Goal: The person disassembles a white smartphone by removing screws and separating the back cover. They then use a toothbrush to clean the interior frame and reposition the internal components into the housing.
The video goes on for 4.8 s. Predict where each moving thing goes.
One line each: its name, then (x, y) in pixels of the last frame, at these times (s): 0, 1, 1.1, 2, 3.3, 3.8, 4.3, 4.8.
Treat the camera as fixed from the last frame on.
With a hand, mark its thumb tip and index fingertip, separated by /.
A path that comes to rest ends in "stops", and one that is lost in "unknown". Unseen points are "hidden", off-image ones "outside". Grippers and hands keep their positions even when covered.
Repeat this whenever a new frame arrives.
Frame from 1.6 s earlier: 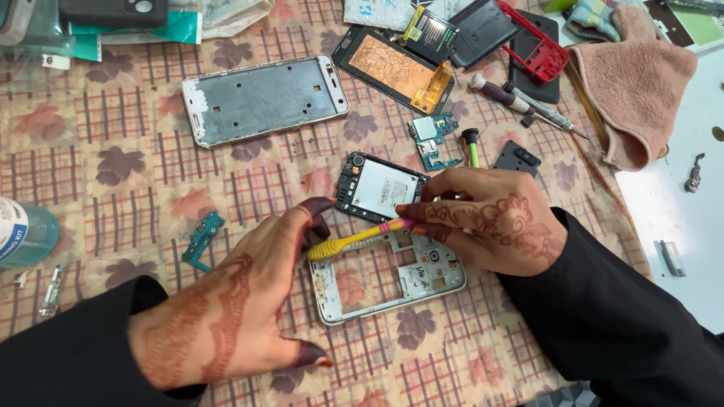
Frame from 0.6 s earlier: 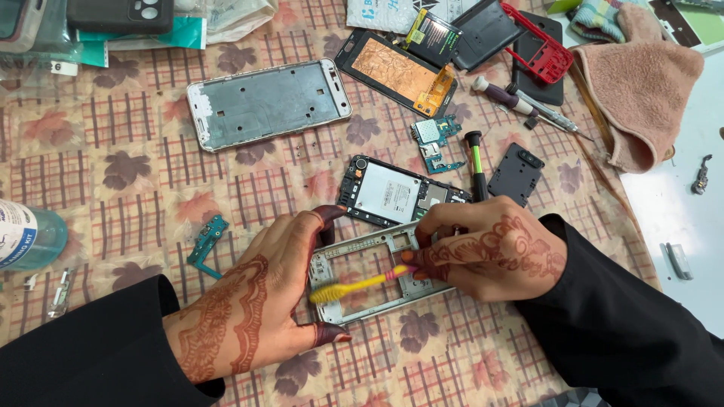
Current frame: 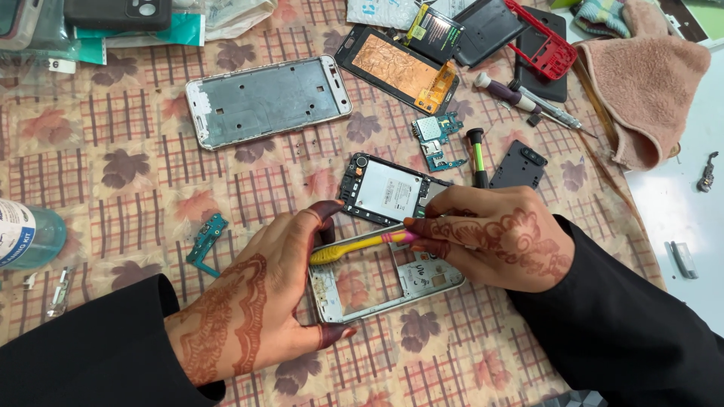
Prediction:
yellow and pink toothbrush: (394, 236) (401, 250) (407, 274) (419, 269) (478, 251) (446, 262) (414, 267) (404, 248)
left hand: (351, 326)/(334, 208) (350, 340)/(331, 202) (350, 342)/(328, 203) (337, 325)/(319, 201) (343, 321)/(325, 203) (343, 325)/(329, 208) (333, 322)/(325, 206) (334, 327)/(330, 202)
right hand: (426, 249)/(417, 226) (427, 263)/(430, 245) (443, 280)/(433, 266) (451, 275)/(439, 253) (505, 256)/(500, 239) (470, 271)/(468, 253) (432, 279)/(430, 249) (435, 240)/(424, 222)

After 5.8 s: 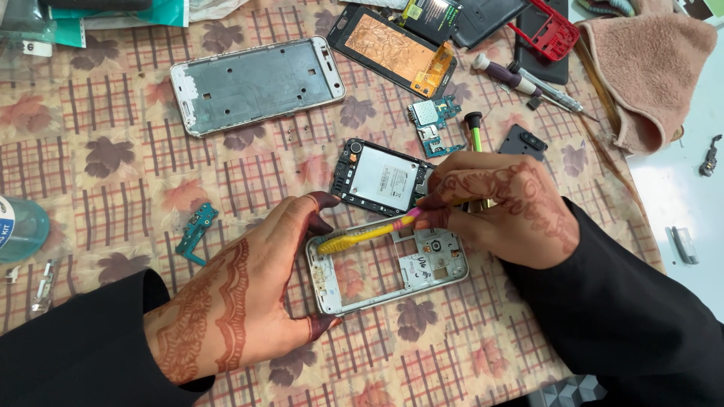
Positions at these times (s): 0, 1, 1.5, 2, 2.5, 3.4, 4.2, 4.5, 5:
yellow and pink toothbrush: (405, 220) (441, 202) (451, 208) (451, 205) (462, 180) (435, 214) (454, 190) (473, 190) (443, 206)
white phone housing frame: (387, 263) (385, 261) (370, 277) (345, 304) (343, 293) (352, 265) stops
black phone internal assembly with silver plate: (398, 182) (398, 182) (398, 182) (398, 182) (415, 171) stops
left hand: (339, 315)/(325, 198) (334, 314)/(322, 207) (290, 344)/(286, 218) (262, 368)/(286, 239) (294, 351)/(299, 235) (316, 338)/(311, 227) (318, 345)/(310, 224) stops
right hand: (442, 217)/(428, 206) (455, 202)/(452, 196) (473, 208)/(466, 191) (466, 207)/(464, 190) (479, 178)/(484, 163) (459, 215)/(451, 192) (474, 195)/(464, 175) (494, 195)/(489, 173) (463, 215)/(458, 190)

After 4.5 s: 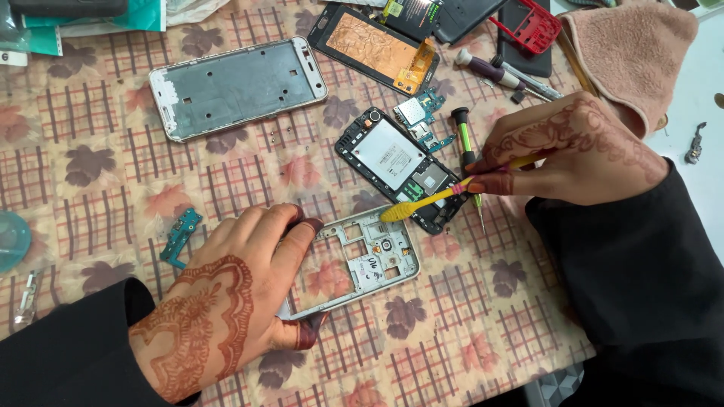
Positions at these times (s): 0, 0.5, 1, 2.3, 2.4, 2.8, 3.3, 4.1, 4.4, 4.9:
yellow and pink toothbrush: (462, 188) (430, 205) (436, 192) (449, 190) (439, 197) (465, 195) (477, 203) (459, 221) (480, 105) (463, 102)
left hand: (313, 346)/(302, 225) (313, 350)/(304, 229) (316, 348)/(305, 224) (314, 347)/(305, 229) (317, 348)/(307, 226) (316, 347)/(307, 227) (308, 348)/(302, 227) (313, 347)/(303, 232) (315, 350)/(305, 231) (314, 344)/(320, 241)
right hand: (482, 192)/(477, 169) (451, 213)/(446, 188) (454, 197)/(449, 176) (469, 194)/(464, 174) (457, 204)/(456, 182) (488, 201)/(488, 177) (496, 207)/(480, 151) (475, 228)/(470, 207) (491, 113)/(494, 85) (465, 129)/(468, 93)

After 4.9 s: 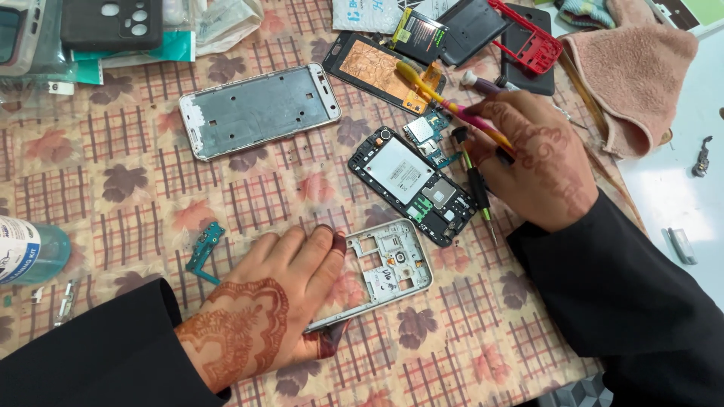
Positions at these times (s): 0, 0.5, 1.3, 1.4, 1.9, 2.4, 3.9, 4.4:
white phone housing frame: (358, 275) (373, 310) (390, 340) (390, 340) (381, 344) (378, 316) (374, 292) (374, 292)
black phone internal assembly with silver plate: (412, 187) (407, 195) (388, 279) (388, 279) (388, 304) (381, 310) (374, 288) (377, 289)
left hand: (328, 350)/(334, 250) (326, 382)/(362, 299) (355, 312)/(333, 210) (364, 342)/(344, 235) (328, 366)/(345, 272) (326, 380)/(356, 285) (332, 351)/(341, 253) (340, 352)/(344, 271)
right hand: (473, 143)/(476, 109) (436, 248)/(437, 150) (433, 284)/(399, 231) (437, 282)/(404, 231) (459, 338)/(416, 265) (436, 295)/(467, 268) (442, 315)/(400, 253) (452, 331)/(403, 274)

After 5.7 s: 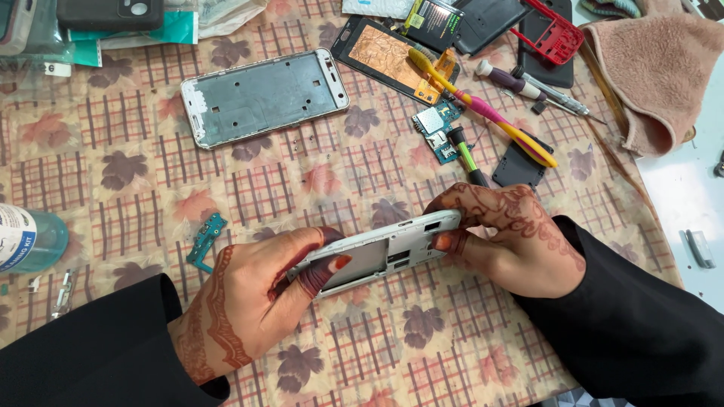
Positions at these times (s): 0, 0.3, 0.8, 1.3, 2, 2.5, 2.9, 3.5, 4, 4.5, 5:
white phone housing frame: (376, 251) (371, 246) (373, 256) (373, 263) (365, 262) (366, 265) (367, 257) (374, 253) (377, 251) stops
black phone internal assembly with silver plate: (362, 263) (360, 253) (360, 267) (373, 257) (365, 263) (366, 266) (367, 259) (375, 249) (381, 247) stops
left hand: (327, 270)/(330, 236) (330, 262)/(328, 234) (331, 280)/(339, 229) (333, 313)/(365, 261) (347, 314)/(342, 229) (347, 319)/(349, 232) (351, 316)/(340, 222) (354, 330)/(339, 214) (350, 324)/(339, 217) (348, 324)/(330, 223) (346, 325)/(312, 226)
right hand: (439, 248)/(429, 218) (434, 239)/(422, 203) (438, 232)/(426, 204) (449, 266)/(447, 249) (435, 279)/(401, 191) (429, 284)/(420, 258) (435, 272)/(413, 240) (437, 266)/(405, 183) (435, 273)/(416, 192) (435, 274)/(420, 198) (440, 277)/(408, 193)

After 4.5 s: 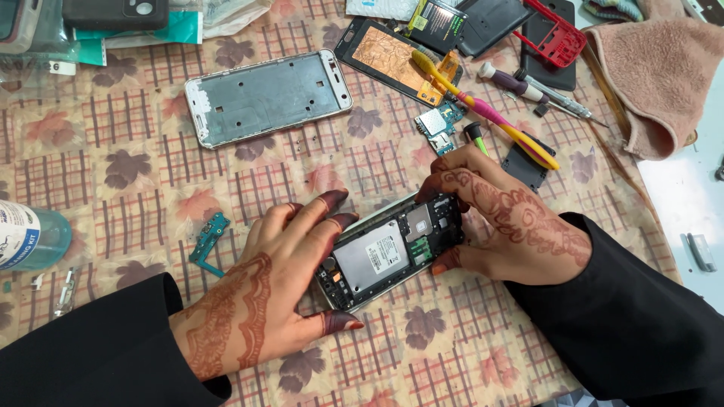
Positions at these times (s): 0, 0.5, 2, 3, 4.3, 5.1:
white phone housing frame: (382, 251) (382, 253) (383, 253) (383, 267) (382, 259) (382, 253)
black phone internal assembly with silver plate: (388, 250) (387, 248) (383, 252) (385, 263) (383, 273) (385, 276)
left hand: (350, 324)/(332, 223) (348, 325)/(314, 226) (337, 270)/(332, 236) (329, 252)/(348, 241) (327, 255)/(348, 242) (323, 243)/(343, 248)
right hand: (437, 274)/(423, 199) (441, 277)/(410, 194) (443, 216)/(428, 201) (442, 227)/(428, 214) (434, 285)/(419, 240) (444, 273)/(434, 245)

